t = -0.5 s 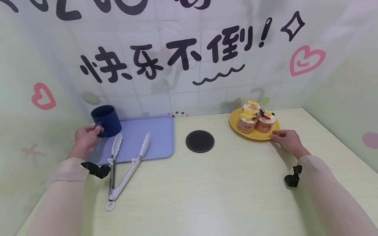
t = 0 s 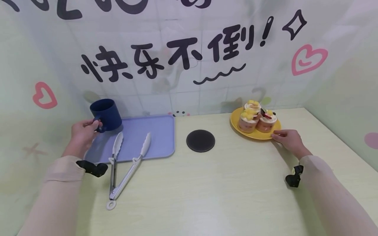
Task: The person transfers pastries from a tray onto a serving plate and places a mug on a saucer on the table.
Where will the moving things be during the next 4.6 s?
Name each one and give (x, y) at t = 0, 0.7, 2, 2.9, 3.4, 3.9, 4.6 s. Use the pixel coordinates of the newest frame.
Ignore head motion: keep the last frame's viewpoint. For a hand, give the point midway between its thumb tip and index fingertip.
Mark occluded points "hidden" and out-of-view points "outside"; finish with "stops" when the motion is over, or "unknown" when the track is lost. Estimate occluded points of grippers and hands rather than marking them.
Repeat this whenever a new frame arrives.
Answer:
dark blue mug: (106, 115) (106, 113) (117, 112) (144, 108) (158, 114) (171, 118) (181, 123)
left hand: (95, 121) (93, 120) (99, 119) (125, 117) (140, 122) (152, 126) (161, 131)
right hand: (267, 134) (269, 132) (243, 140) (218, 142) (210, 142) stops

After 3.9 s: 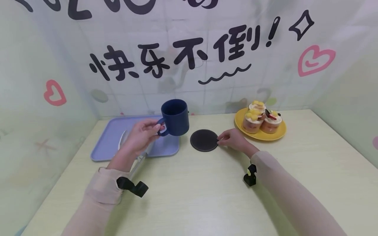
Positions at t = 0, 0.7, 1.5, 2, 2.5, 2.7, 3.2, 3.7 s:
dark blue mug: (175, 117) (186, 122) (198, 127) (203, 129) (205, 130) (205, 130) (205, 130) hidden
left hand: (157, 125) (166, 129) (179, 134) (184, 133) (187, 134) stops

